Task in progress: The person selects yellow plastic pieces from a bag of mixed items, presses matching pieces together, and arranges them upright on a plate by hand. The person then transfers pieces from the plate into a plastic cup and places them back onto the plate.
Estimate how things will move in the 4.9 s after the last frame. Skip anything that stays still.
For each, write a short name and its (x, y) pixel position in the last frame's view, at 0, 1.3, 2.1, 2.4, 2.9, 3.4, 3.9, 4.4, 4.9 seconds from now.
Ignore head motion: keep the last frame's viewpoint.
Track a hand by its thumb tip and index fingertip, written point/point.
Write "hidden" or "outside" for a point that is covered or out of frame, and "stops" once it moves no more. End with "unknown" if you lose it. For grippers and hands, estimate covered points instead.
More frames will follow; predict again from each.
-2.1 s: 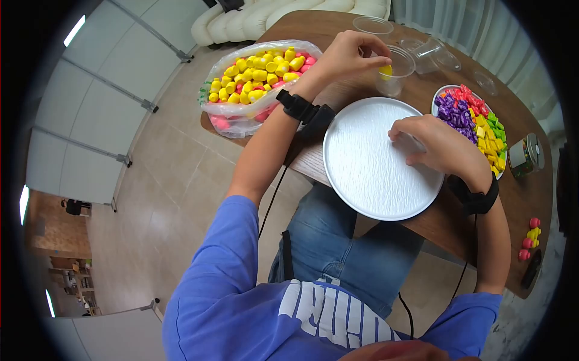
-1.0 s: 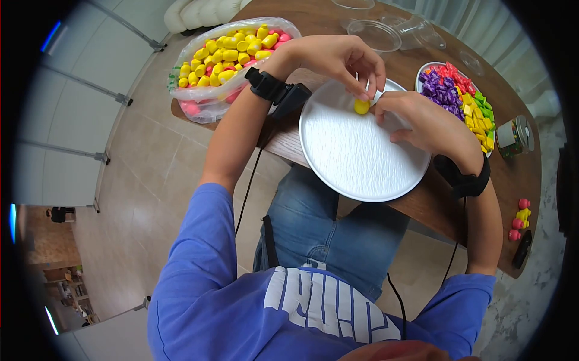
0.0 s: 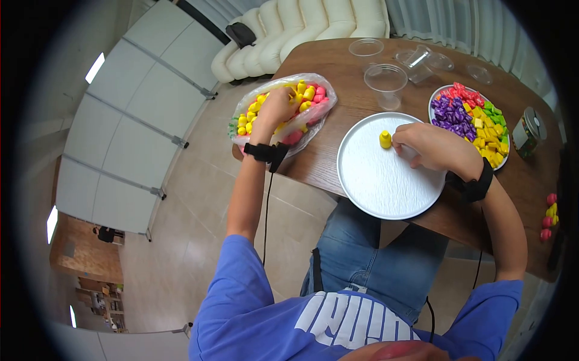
yellow plastic piece: hidden (375, 145) (375, 145) (375, 145) (390, 151) stops
yellow plastic piece: hidden hidden (355, 138) (363, 143) (378, 148) stops
yellow plastic piece: hidden hidden hidden hidden hidden hidden hidden (341, 133) (370, 155)
left hand: (297, 103)/(292, 100) (312, 93)/(305, 88) (353, 147)/(356, 130) (361, 153)/(362, 136) (376, 159)/(376, 138) (328, 115)/(327, 104) (273, 105)/(269, 94) (338, 142)/(334, 127) (365, 161)/(361, 148)

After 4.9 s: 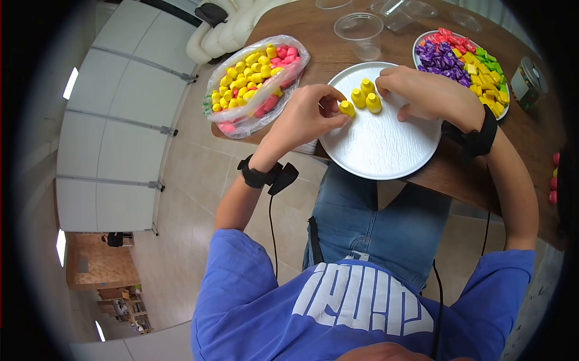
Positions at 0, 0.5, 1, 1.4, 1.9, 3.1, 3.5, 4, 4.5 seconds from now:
yellow plastic piece: hidden hidden hidden (324, 107) (357, 117) (355, 108) stops
yellow plastic piece: hidden hidden hidden hidden hidden hidden hidden (328, 93) (369, 115)
left hand: (345, 117)/(340, 103) (307, 96)/(306, 82) (271, 73)/(259, 71) (325, 116)/(316, 98) (356, 132)/(350, 111) (252, 79)/(245, 78) (264, 76)/(257, 72) (321, 99)/(312, 85) (369, 119)/(363, 98)

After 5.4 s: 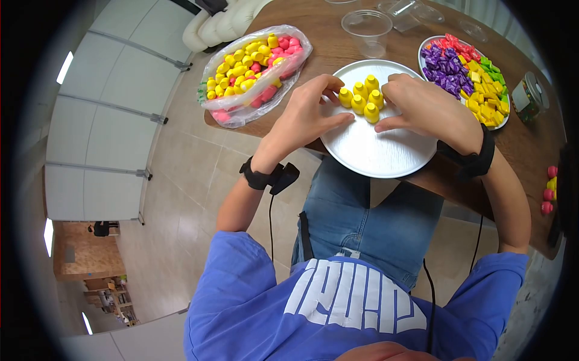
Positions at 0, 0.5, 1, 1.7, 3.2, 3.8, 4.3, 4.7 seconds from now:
yellow plastic piece: hidden hidden hidden hidden hidden (330, 112) (350, 117) (350, 116)
left hand: (350, 118)/(342, 87) (350, 115)/(342, 87) (350, 127)/(336, 86) (365, 126)/(339, 81) (259, 82)/(256, 72) (335, 122)/(324, 103) (354, 127)/(342, 110) (355, 131)/(340, 106)
right hand: (381, 128)/(394, 102) (384, 124)/(394, 99) (389, 120)/(366, 62) (384, 108)/(363, 66) (402, 104)/(382, 69) stops

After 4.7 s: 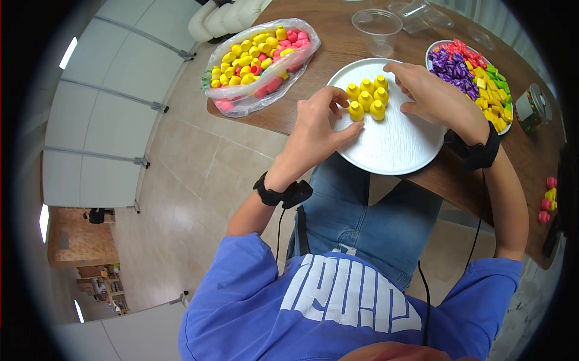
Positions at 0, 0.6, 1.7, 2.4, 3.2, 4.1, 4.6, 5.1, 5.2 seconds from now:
yellow plastic piece: hidden hidden hidden hidden hidden (330, 112) (349, 117) stops
left hand: (359, 126)/(346, 101) (245, 77)/(239, 71) (347, 118)/(340, 99) (345, 114)/(341, 97) (239, 75)/(236, 68) (336, 118)/(328, 100) (347, 127)/(337, 104) (346, 125)/(336, 99) (346, 123)/(337, 98)

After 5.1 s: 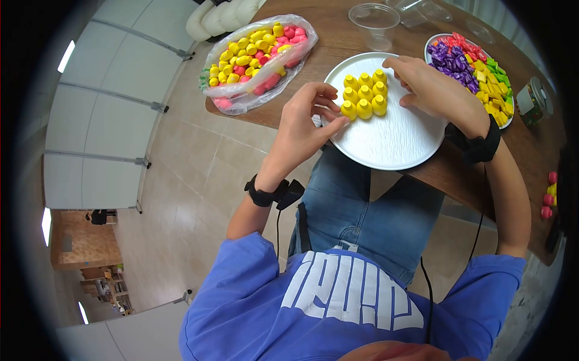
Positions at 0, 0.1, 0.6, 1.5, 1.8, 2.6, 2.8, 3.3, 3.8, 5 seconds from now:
yellow plastic piece: hidden hidden hidden (295, 77) (324, 90) (366, 80) (366, 80) (343, 70) (344, 121) (331, 108)
left hand: (344, 120)/(334, 94) (345, 119)/(335, 93) (279, 83)/(267, 72) (303, 87)/(296, 72) (330, 103)/(324, 82) (367, 92)/(364, 68) (366, 94)/(360, 69) (350, 83)/(335, 58) (346, 134)/(326, 102) (343, 116)/(332, 94)
right hand: (405, 96)/(388, 66) (405, 97)/(388, 66) (406, 97)/(388, 67) (406, 97)/(388, 65) (408, 96)/(389, 66) (408, 98)/(388, 65) (407, 99)/(388, 66) (405, 97)/(388, 65) (405, 97)/(387, 68) (411, 98)/(406, 78)

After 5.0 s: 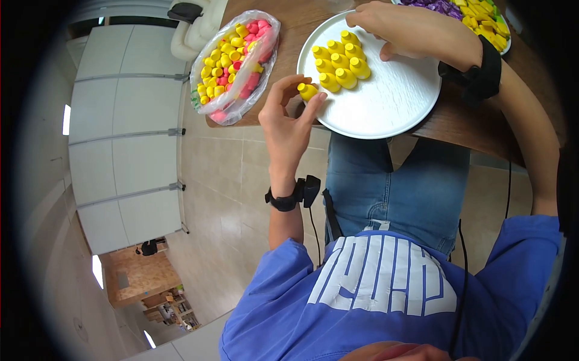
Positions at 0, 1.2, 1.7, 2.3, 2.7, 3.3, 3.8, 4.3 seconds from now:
yellow plastic piece: (308, 92) (296, 85) (289, 67) (288, 68) (288, 68) (288, 68) (293, 65) (304, 69)
left hand: (323, 96)/(304, 78) (304, 88)/(291, 74) (297, 71)/(290, 55) (297, 72)/(290, 57) (297, 72)/(289, 57) (296, 72)/(290, 57) (301, 71)/(289, 60) (304, 74)/(294, 61)
right hand: (388, 51)/(374, 32) (383, 52)/(350, 28) stops

